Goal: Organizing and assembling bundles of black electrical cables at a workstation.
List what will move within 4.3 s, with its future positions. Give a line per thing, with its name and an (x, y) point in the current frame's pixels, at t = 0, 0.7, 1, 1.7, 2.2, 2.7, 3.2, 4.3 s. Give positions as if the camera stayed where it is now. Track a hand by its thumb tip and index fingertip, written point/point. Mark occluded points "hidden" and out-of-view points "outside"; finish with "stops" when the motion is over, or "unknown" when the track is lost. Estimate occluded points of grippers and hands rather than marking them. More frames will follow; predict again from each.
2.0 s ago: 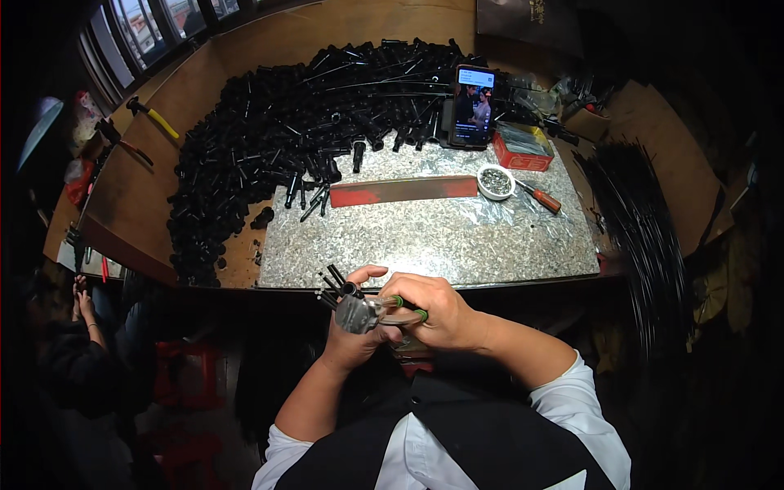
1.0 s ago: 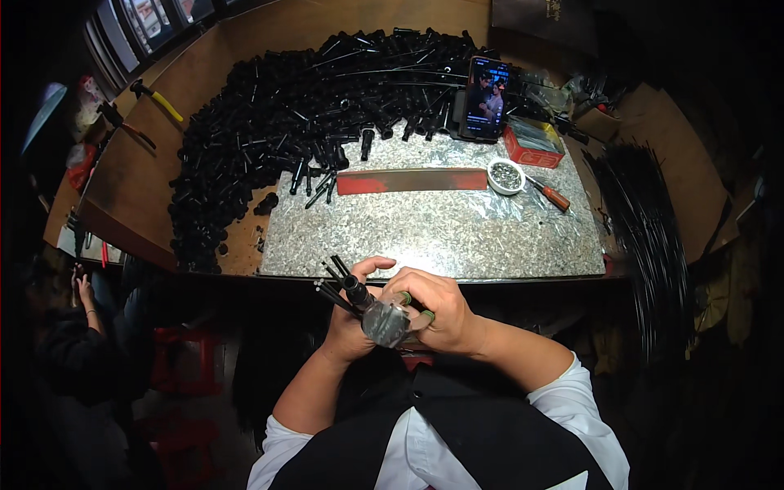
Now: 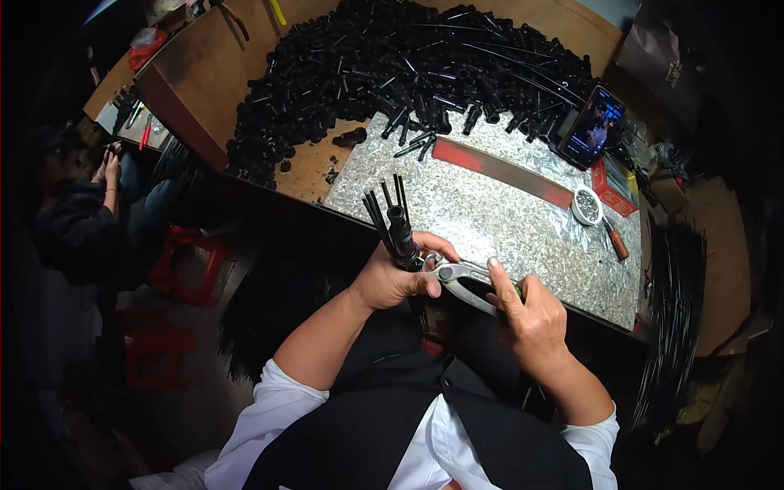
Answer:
green-handled end-cutting pliers: (478, 283) (482, 281) (500, 278) (499, 278) (499, 278) (489, 281) (508, 303) (586, 267)
bundle of thin black ribs: (398, 233) (415, 236) (419, 236) (429, 236) (426, 237) (412, 236) (420, 256) (338, 235)
left hand: (434, 295)/(452, 256) (458, 297)/(459, 253) (463, 296)/(463, 253) (477, 299)/(462, 249) (476, 298)/(453, 251) (462, 295)/(446, 246) (461, 314)/(455, 270) (239, 190)/(327, 170)
right hand: (500, 300)/(491, 262) (509, 296)/(504, 258) (533, 282)/(515, 251) (522, 294)/(511, 253) (529, 298)/(511, 256) (521, 299)/(503, 256) (533, 322)/(512, 283) (483, 324)/(490, 284)

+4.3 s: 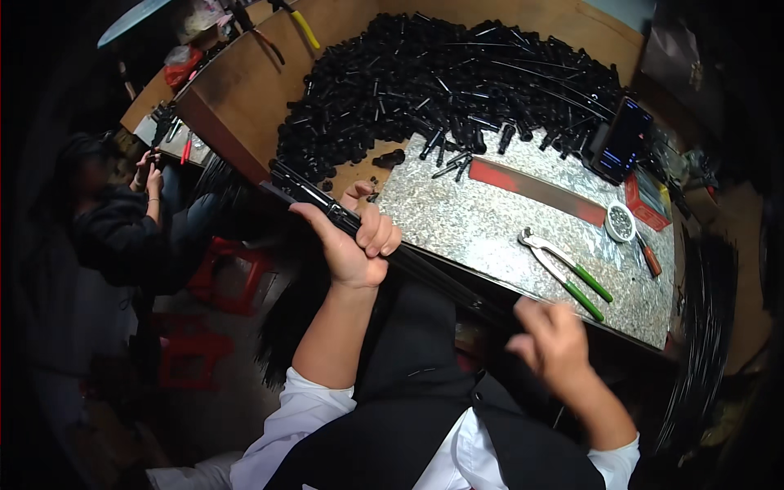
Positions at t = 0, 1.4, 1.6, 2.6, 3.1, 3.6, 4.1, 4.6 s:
bundle of thin black ribs: (386, 251) (546, 287) (559, 281) (551, 266) (537, 258) (539, 260) stops
left hand: (290, 205)/(376, 189) (560, 256)/(555, 242) (567, 268)/(563, 260) (559, 217)/(557, 219) (484, 169)/(490, 153) (346, 187)/(349, 179) (424, 154)/(424, 146) (526, 173)/(539, 152)
right hand: (521, 342)/(530, 303) (527, 323)/(522, 300) (548, 292)/(547, 292) (541, 254)/(539, 244) (534, 241)/(534, 236) (534, 242)/(536, 245) (539, 246)/(538, 246) (545, 236)/(544, 237)

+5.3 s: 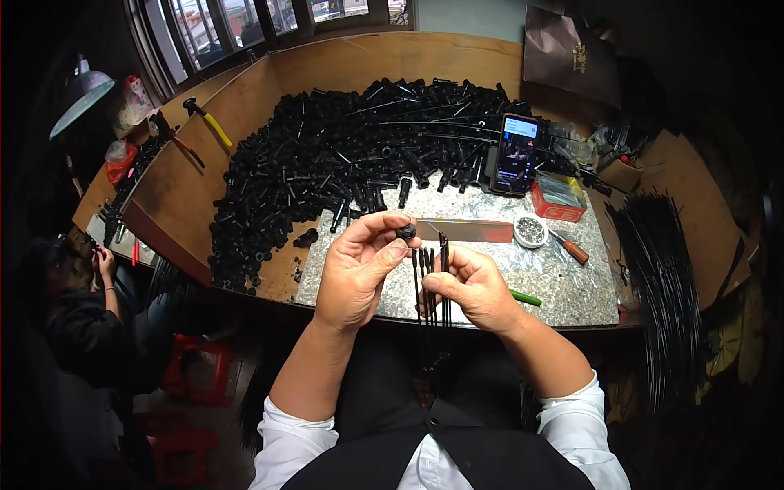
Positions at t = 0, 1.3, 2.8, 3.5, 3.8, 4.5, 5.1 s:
green-handled end-cutting pliers: (521, 296) (521, 296) (521, 296) (521, 296) (521, 296) (521, 296) (478, 289)
bundle of thin black ribs: (432, 300) (428, 303) (420, 301) (406, 307) (406, 305) (381, 300) (384, 309)
round black plastic cap: (405, 232) (414, 251) (397, 244) (390, 269) (392, 271) (375, 288) (378, 297)
left hand: (400, 245)/(403, 218) (409, 265)/(412, 243) (409, 266)/(389, 218) (401, 286)/(395, 256) (408, 286)/(405, 264) (400, 282)/(384, 272) (405, 292)/(401, 297)
right hand: (425, 278)/(430, 277) (421, 286)/(420, 289) (402, 286)/(407, 280) (399, 295)/(414, 302) (402, 292)/(419, 298) (438, 308)/(451, 296) (488, 311)/(502, 297)

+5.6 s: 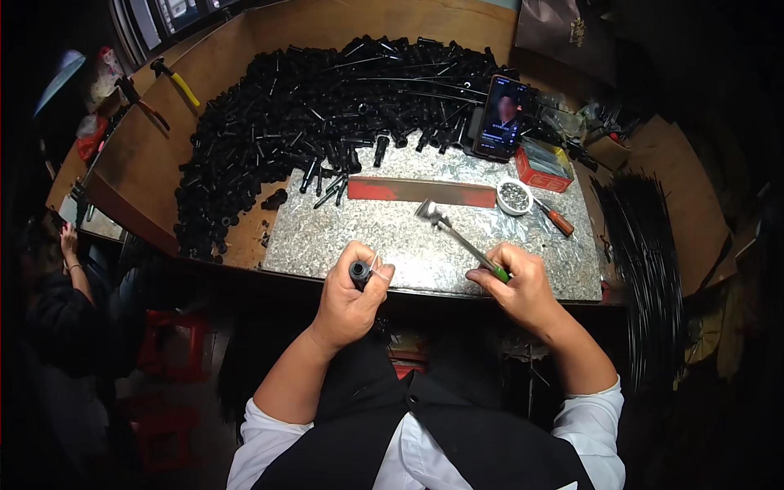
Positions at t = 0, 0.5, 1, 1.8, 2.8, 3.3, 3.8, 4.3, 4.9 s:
green-handled end-cutting pliers: (468, 245) (474, 255) (459, 283) (450, 348) (435, 323) (502, 214) (487, 184) (498, 178) (488, 234)
bundle of thin black ribs: (363, 283) (378, 284) (375, 288) (388, 316) (382, 308) hidden hidden hidden hidden
round black plastic cap: (359, 271) (375, 273) (370, 279) (380, 307) (375, 300) (367, 302) (373, 311) (377, 309) (401, 323)
left hand: (385, 268)/(373, 272) (426, 299)/(387, 249) (428, 296)/(396, 272) (411, 362)/(413, 309) (416, 340)/(408, 284) (418, 325)/(388, 264) (426, 341)/(392, 270) (427, 338)/(398, 270) (451, 353)/(435, 274)
right hand: (477, 274)/(500, 270) (495, 253)/(506, 229) (489, 287)/(508, 280) (483, 376)/(478, 372) (457, 345)/(454, 328) (522, 234)/(523, 224) (516, 199)/(516, 196) (521, 194)/(522, 193) (458, 251)/(448, 259)

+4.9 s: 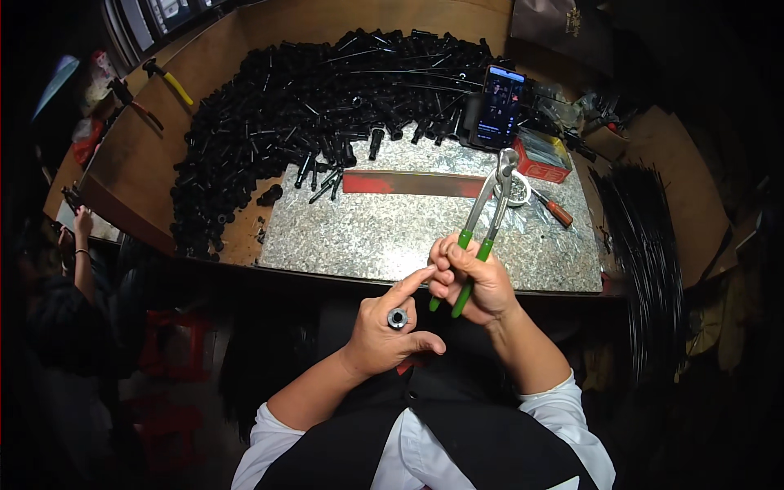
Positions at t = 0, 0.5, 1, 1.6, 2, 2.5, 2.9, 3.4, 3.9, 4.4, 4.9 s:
green-handled end-cutting pliers: (483, 227) (488, 234) (463, 237) (429, 281) (428, 285) (416, 287) (422, 299) (408, 333) (417, 339) (405, 253) (422, 300)
round black plastic cap: (397, 318) (391, 319) (375, 309) (362, 302) (363, 302) (362, 305) (360, 307) (360, 309) (362, 308) (359, 304) (335, 291)
left hand: (449, 348)/(431, 268) (443, 347)/(416, 263) (426, 336)/(398, 262) (402, 332)/(369, 249) (407, 332)/(371, 248) (400, 337)/(369, 249) (409, 335)/(367, 248) (409, 328)/(370, 253) (413, 333)/(371, 254) (407, 339)/(371, 250) (390, 321)/(368, 251)
right hand: (454, 244)/(444, 253) (428, 261)/(423, 259) (413, 275)/(413, 280) (380, 304)/(380, 300) (382, 305)/(383, 297) (379, 308)/(381, 301) (380, 312)/(381, 305) (385, 320)/(383, 308) (387, 319)/(383, 307) (379, 313)/(382, 298) (467, 324)/(435, 277)

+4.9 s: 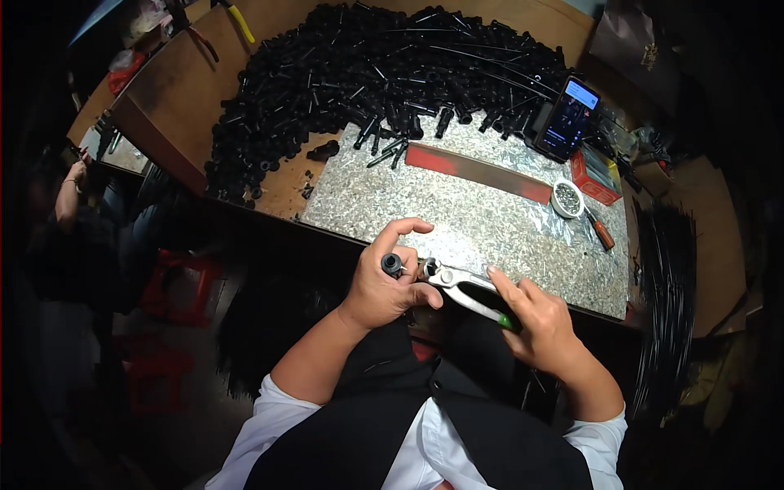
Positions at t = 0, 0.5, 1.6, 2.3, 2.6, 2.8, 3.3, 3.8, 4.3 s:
green-handled end-cutting pliers: (472, 290) (476, 292) (486, 295) (471, 298) (470, 295) (473, 297) (474, 309) (463, 317) (499, 241)
bundle of thin black ribs: hidden hidden hidden hidden hidden hidden hidden (400, 277) (137, 223)
round black plastic cap: (391, 263) (411, 267) (424, 270) (417, 272) (415, 270) (413, 270) (420, 275) (396, 267) hidden
left hand: (449, 306)/(430, 229) (469, 306)/(443, 258) (475, 304)/(449, 259) (470, 304)/(447, 256) (469, 308)/(446, 253) (472, 313)/(447, 248) (465, 305)/(451, 260) (433, 296)/(428, 230) unknown
right hand: (508, 322)/(492, 270) (511, 315)/(499, 270) (530, 313)/(510, 271) (520, 326)/(504, 273) (521, 327)/(501, 276) (520, 318)/(503, 271) (524, 331)/(501, 288) (507, 346)/(487, 290) (520, 268)/(538, 234)

